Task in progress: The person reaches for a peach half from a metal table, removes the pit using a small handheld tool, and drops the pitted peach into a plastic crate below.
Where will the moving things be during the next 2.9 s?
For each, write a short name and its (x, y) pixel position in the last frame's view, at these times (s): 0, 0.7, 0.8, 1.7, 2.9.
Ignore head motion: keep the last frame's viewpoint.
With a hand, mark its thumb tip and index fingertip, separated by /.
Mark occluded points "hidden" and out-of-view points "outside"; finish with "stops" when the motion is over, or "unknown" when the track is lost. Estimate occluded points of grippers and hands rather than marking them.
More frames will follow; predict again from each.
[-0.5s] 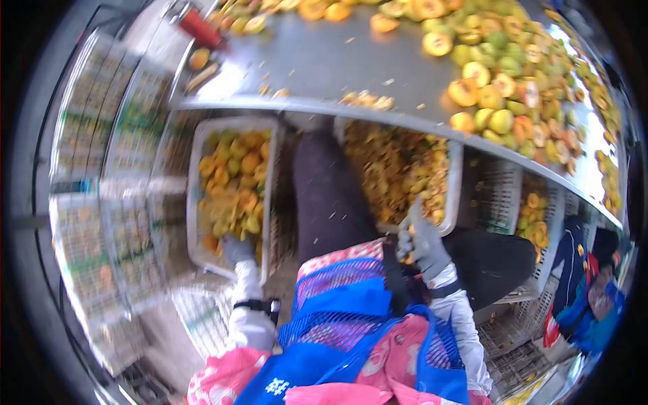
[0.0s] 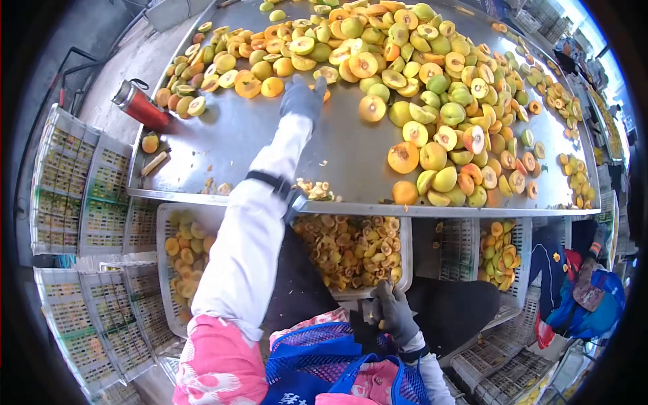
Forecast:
orange peach half: (322, 95) (378, 260) (385, 278) (381, 328) hidden
small metal pitting tool: (390, 285) (370, 261) (373, 268) (357, 313) (379, 255)
left hand: (319, 83)/(299, 80) (364, 240)/(381, 237) (370, 254)/(389, 245) (361, 314)/(379, 290) (198, 274)/(186, 267)
right hand: (367, 304)/(376, 295) (367, 276)/(358, 280) (368, 284)/(360, 285) (349, 322)/(342, 312) (374, 260)/(385, 260)

